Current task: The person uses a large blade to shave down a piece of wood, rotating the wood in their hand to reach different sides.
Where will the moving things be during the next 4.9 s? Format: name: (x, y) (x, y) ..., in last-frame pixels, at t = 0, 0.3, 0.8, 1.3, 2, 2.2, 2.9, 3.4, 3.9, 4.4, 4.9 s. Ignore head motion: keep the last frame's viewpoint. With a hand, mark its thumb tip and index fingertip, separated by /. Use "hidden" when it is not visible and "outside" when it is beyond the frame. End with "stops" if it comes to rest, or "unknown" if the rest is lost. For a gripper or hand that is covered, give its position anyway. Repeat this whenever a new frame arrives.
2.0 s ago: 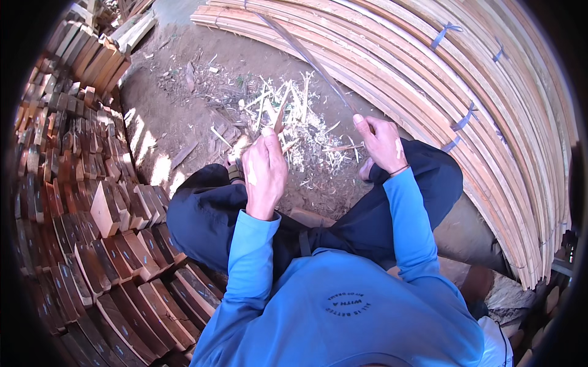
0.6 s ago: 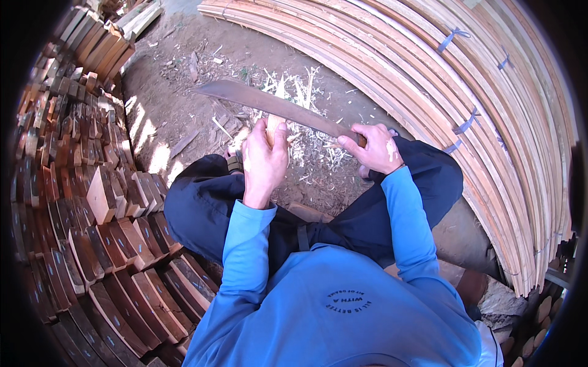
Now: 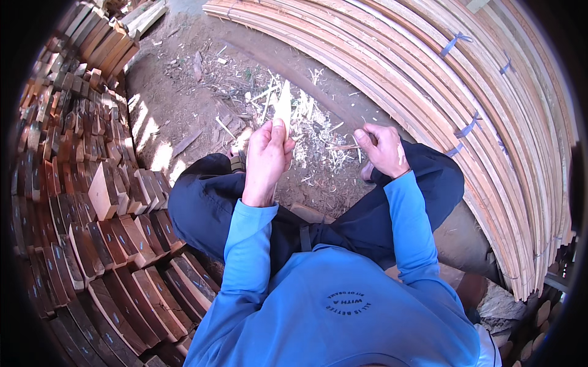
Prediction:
machete with wooden handle: (303, 85) (295, 110) (295, 112) (313, 77) (296, 89) (292, 86) (287, 104) (291, 84) (284, 108) (308, 74) (288, 102)
pointed pale piece of wood: (281, 121) (279, 124) (273, 124) (297, 131) (291, 126) (285, 127) (278, 124) (276, 118) (269, 122) (279, 125) (272, 121)
left hand: (280, 118)/(288, 134) (276, 120)/(283, 134) (269, 119)/(277, 135) (295, 131)/(299, 147) (290, 126)/(295, 143) (290, 124)/(293, 141) (276, 119)/(282, 136) (277, 121)/(279, 133) (270, 122)/(268, 131) (280, 128)/(277, 138) (272, 122)/(274, 134)
right hand: (354, 132)/(368, 141) (351, 149)/(365, 149) (349, 145)/(362, 141) (340, 110)/(352, 119) (345, 130)/(358, 135) (340, 117)/(355, 125) (336, 137)/(349, 141) (344, 128)/(361, 139) (331, 138)/(350, 142) (332, 107)/(346, 119) (334, 139)/(351, 147)

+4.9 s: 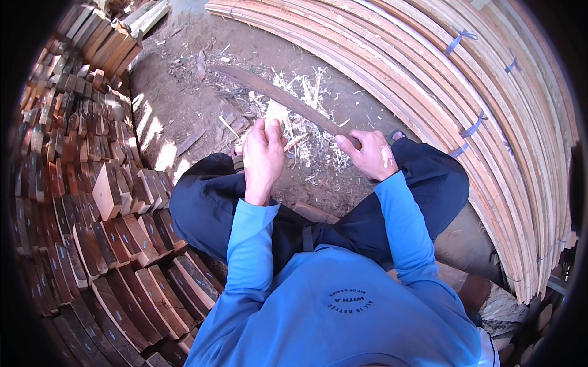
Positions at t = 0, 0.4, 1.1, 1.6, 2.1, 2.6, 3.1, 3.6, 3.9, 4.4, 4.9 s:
machete with wooden handle: (289, 102) (314, 58) (296, 86) (291, 100) (307, 88) (293, 104) (294, 95) (305, 83) (292, 96) (303, 68) (297, 103)
left hand: (274, 122)/(276, 133) (286, 124)/(289, 137) (273, 127)/(270, 133) (272, 125)/(270, 121) (277, 126)/(273, 119) (274, 117)/(270, 126) (282, 121)/(273, 125) (282, 122)/(272, 129) (285, 120)/(273, 121) (288, 119)/(279, 124) (279, 119)/(281, 129)
right hand: (336, 139)/(354, 147) (343, 101)/(355, 116) (339, 124)/(358, 134) (345, 141)/(363, 152) (345, 125)/(363, 135) (348, 148)/(362, 153) (341, 138)/(357, 137) (344, 127)/(356, 138) (342, 139)/(359, 145) (345, 112)/(360, 125) (350, 143)/(367, 147)

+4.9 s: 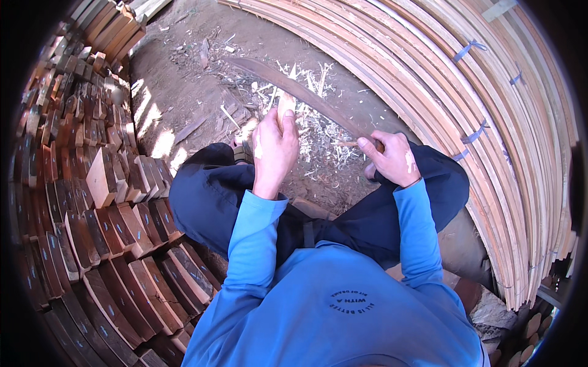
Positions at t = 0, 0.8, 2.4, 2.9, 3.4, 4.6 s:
machete with wooden handle: (307, 97) (308, 95) (296, 93) (291, 87) (351, 31) (319, 49)
pointed pale piece of wood: (285, 110) (291, 112) (289, 111) (283, 108) (277, 108) (307, 119)
left hand: (289, 111)/(289, 122) (294, 112)/(291, 122) (293, 113)/(290, 121) (286, 112)/(281, 114) (288, 118)/(288, 125) (297, 121)/(297, 130)
right hand: (358, 142)/(373, 146) (361, 141)/(374, 146) (343, 131)/(365, 135) (323, 113)/(347, 114) (363, 67)/(374, 89) (344, 89)/(363, 104)

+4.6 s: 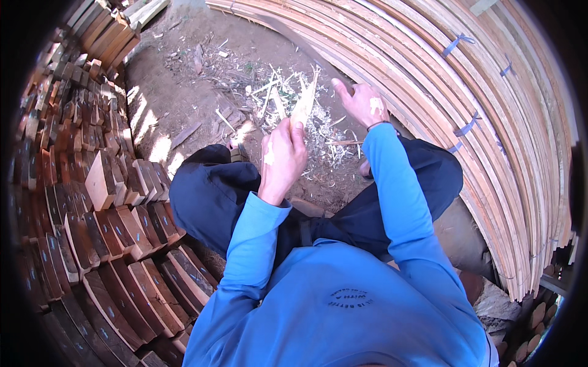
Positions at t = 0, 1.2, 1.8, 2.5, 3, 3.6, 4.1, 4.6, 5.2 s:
machete with wooden handle: (308, 50) (351, 40) (364, 53) (359, 53) (357, 53) (295, 78) (291, 109) (316, 56) (292, 86)
pointed pale piece of wood: (299, 117) (288, 105) (309, 112) (310, 116) (310, 117) (289, 112) (286, 119) (289, 111) (288, 110)
left hand: (289, 119)/(290, 129) (292, 111)/(294, 121) (310, 119)/(310, 129) (311, 123)/(308, 132) (312, 122)/(311, 133) (296, 110)/(299, 121) (289, 110)/(293, 122) (292, 106)/(299, 116) (292, 109)/(297, 122)
right hand: (334, 87)/(353, 101) (353, 79)/(359, 94) (356, 104)/(343, 73) (354, 106)/(339, 76) (352, 106)/(338, 76) (348, 124)/(357, 139) (341, 142)/(356, 140) (353, 104)/(361, 123) (344, 124)/(357, 133)

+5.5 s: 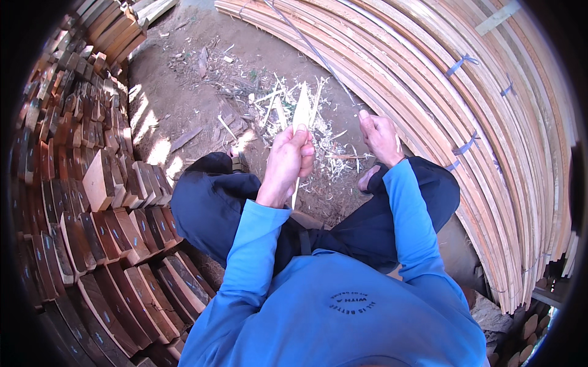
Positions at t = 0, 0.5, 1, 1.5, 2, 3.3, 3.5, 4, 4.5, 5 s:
machete with wooden handle: (325, 62) (303, 110) (324, 77) (305, 110) (346, 71) (294, 123) (308, 91) (300, 112) (331, 90) (300, 129)
pointed pale piece of wood: (300, 126) (295, 124) (296, 126) (297, 127) (294, 130) (280, 127) (293, 127) (282, 124) (287, 124) (284, 133)
left hand: (306, 126)/(310, 138) (297, 123)/(302, 136) (298, 125)/(302, 137) (304, 129)/(307, 143) (298, 122)/(306, 137) (281, 128)/(281, 131) (291, 130)/(290, 136) (285, 129)/(281, 136) (291, 131)/(284, 138) (288, 134)/(279, 140)
right hand: (356, 113)/(361, 128) (354, 156)/(363, 165) (358, 129)/(364, 146) (351, 152)/(359, 161) (375, 124)/(374, 153) (336, 154)/(360, 153) (338, 121)/(361, 130) (349, 147)/(366, 159) (358, 120)/(373, 139) (351, 165)/(364, 171)

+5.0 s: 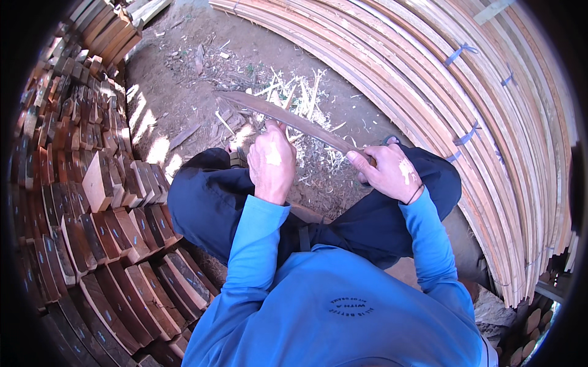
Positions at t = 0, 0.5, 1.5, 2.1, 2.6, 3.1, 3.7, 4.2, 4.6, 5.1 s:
machete with wooden handle: (296, 122) (302, 85) (305, 96) (348, 67) (306, 101) (302, 114) (302, 46) (300, 106) (323, 85) (329, 76)
pointed pale piece of wood: (280, 126) (288, 127) (286, 127) (288, 114) (285, 114) (286, 125) (301, 125) (289, 130) (304, 131) (283, 114)
left hand: (284, 127)/(276, 133) (286, 131)/(279, 138) (283, 131)/(279, 136) (293, 114)/(303, 127) (285, 111)/(293, 125) (280, 111)/(286, 127) (297, 116)/(299, 136) (282, 113)/(293, 129) (300, 122)/(304, 141) (287, 114)/(293, 122)
right hand: (349, 157)/(363, 163) (333, 115)/(358, 130) (338, 126)/(358, 142) (377, 107)/(382, 137) (364, 145)/(373, 157) (358, 152)/(370, 156) (331, 86)/(344, 104) (358, 153)/(367, 159) (355, 124)/(366, 139) (364, 124)/(372, 148)

